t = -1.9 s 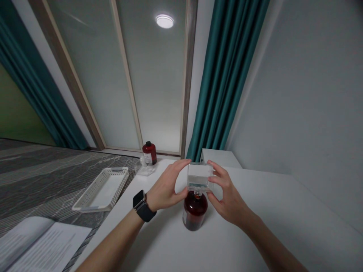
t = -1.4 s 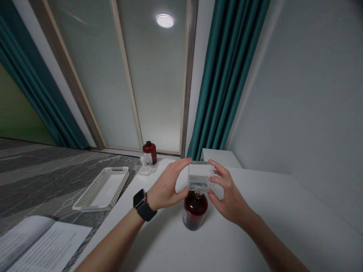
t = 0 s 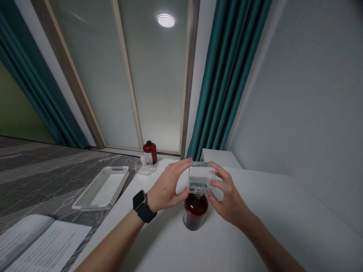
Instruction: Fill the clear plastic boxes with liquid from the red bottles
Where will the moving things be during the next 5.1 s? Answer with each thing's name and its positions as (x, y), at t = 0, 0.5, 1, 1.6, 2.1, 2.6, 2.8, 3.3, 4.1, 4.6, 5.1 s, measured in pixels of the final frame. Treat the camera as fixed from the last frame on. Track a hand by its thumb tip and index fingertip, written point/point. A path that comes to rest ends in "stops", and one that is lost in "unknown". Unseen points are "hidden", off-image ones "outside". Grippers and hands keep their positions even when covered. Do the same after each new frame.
clear square plastic bottle: (201, 178) (202, 178) (202, 177) (202, 177) (202, 180) (201, 179) (201, 181) (201, 182) (202, 183) (202, 186) (201, 178)
left hand: (188, 186)/(193, 163) (187, 185)/(194, 163) (187, 185)/(193, 163) (187, 184)/(194, 162) (187, 186)/(194, 165) (187, 186)/(194, 166) (187, 186)/(194, 167) (186, 187)/(193, 169) (185, 186)/(194, 173) (185, 187)/(195, 178) (188, 188)/(194, 163)
right hand: (212, 189)/(208, 185) (211, 188)/(208, 184) (212, 187)/(208, 184) (212, 186)/(208, 184) (212, 188)/(207, 189) (212, 189)/(207, 190) (212, 188)/(207, 191) (212, 190)/(206, 193) (209, 191)/(206, 197) (210, 193)/(207, 200) (210, 190)/(207, 180)

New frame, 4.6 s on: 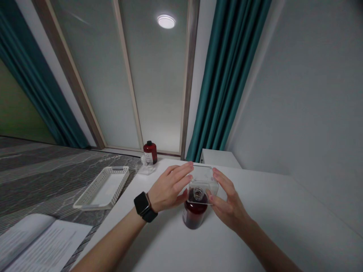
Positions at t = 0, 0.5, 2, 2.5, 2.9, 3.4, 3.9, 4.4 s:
clear square plastic bottle: (202, 185) (201, 178) (189, 175) (183, 180) stops
white pump head with tube: hidden hidden hidden (230, 187) (231, 187) (230, 186) (219, 177) (201, 173)
left hand: (185, 186)/(195, 177) (188, 188)/(194, 163) (187, 180)/(186, 165) (182, 185)/(179, 174) (181, 186)/(177, 175) (181, 186)/(176, 173) (178, 185)/(175, 169) (180, 187)/(178, 170)
right hand: (210, 192)/(206, 199) (210, 190)/(206, 180) (207, 174)/(205, 167) (239, 182)/(237, 179) (231, 187)/(230, 185) (229, 188)/(230, 186) (217, 175)/(215, 174) (198, 175)/(196, 166)

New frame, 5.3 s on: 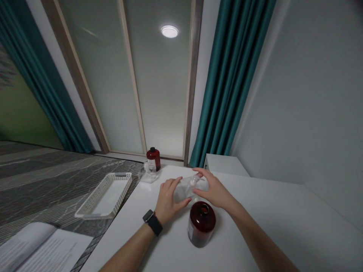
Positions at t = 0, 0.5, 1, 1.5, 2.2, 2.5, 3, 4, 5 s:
clear square plastic bottle: (185, 188) (188, 187) (190, 189) (188, 188) (189, 189) (189, 189) (189, 188) (211, 186) (226, 188)
white pump head with tube: (196, 181) (191, 181) (193, 183) (191, 182) (191, 184) (191, 183) (190, 186) (212, 176) (227, 178)
left hand: (189, 198)/(183, 179) (188, 197)/(182, 177) (191, 201)/(185, 179) (188, 199)/(183, 177) (189, 200)/(184, 177) (189, 200)/(184, 176) (189, 200)/(183, 175) (187, 198)/(190, 188) (199, 233)/(200, 194)
right hand: (195, 189)/(192, 171) (197, 190)/(194, 166) (198, 190)/(195, 165) (196, 189)/(195, 165) (193, 190)/(193, 164) (193, 190)/(192, 164) (195, 192)/(190, 167) (210, 180)/(215, 160) (245, 212)/(237, 200)

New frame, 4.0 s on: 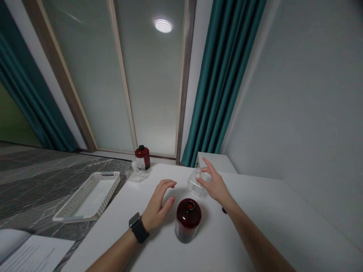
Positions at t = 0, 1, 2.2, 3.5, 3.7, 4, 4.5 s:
clear square plastic bottle: (197, 184) (211, 185) stops
white pump head with tube: (199, 174) (213, 175) stops
small black screw cap: (225, 210) (225, 210) (202, 196) (191, 207) stops
left hand: (173, 197)/(178, 186) (183, 230)/(187, 192) (183, 226)/(186, 199) (188, 226)/(187, 201) (188, 225)/(188, 201) (190, 225)/(188, 201) (188, 205)/(189, 203)
right hand: (198, 178)/(203, 158) (230, 207)/(223, 196) (205, 197)/(203, 196) (204, 208)/(199, 197) (201, 208)/(198, 193) (199, 211)/(196, 192) (200, 208)/(194, 193)

